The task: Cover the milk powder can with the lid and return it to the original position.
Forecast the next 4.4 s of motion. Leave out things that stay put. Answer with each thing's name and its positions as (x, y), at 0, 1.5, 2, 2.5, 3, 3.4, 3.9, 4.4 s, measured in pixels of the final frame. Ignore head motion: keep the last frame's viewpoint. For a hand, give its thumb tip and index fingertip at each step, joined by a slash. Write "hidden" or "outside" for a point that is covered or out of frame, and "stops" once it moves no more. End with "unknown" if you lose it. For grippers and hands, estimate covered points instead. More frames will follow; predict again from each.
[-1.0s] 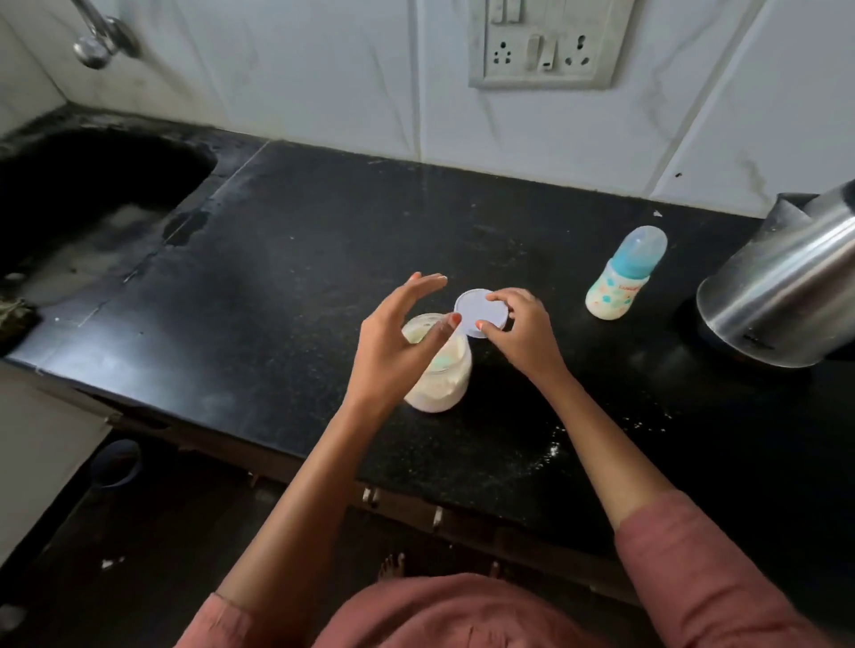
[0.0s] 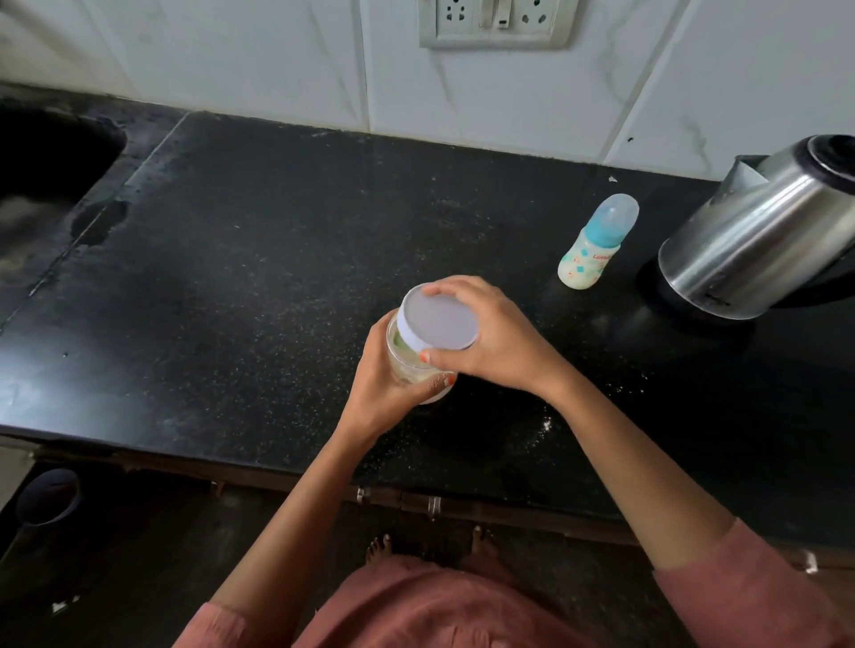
clear milk powder jar: (418, 363) (421, 373) (418, 381) (420, 377) (422, 370) (423, 366) (446, 268) (464, 220)
round white jar lid: (438, 319) (420, 336) (418, 340) (419, 342) (425, 333) (425, 333) (447, 235) (466, 195)
left hand: (456, 376)/(415, 307) (453, 383)/(411, 310) (455, 383)/(418, 315) (454, 382)/(416, 316) (452, 397)/(406, 312) (428, 404)/(400, 324) (457, 307)/(430, 243) (469, 256)/(446, 202)
right hand: (421, 356)/(420, 290) (389, 371)/(398, 293) (404, 357)/(384, 298) (407, 369)/(375, 314) (408, 360)/(407, 286) (428, 412)/(444, 327) (446, 303)/(464, 248) (461, 255)/(483, 208)

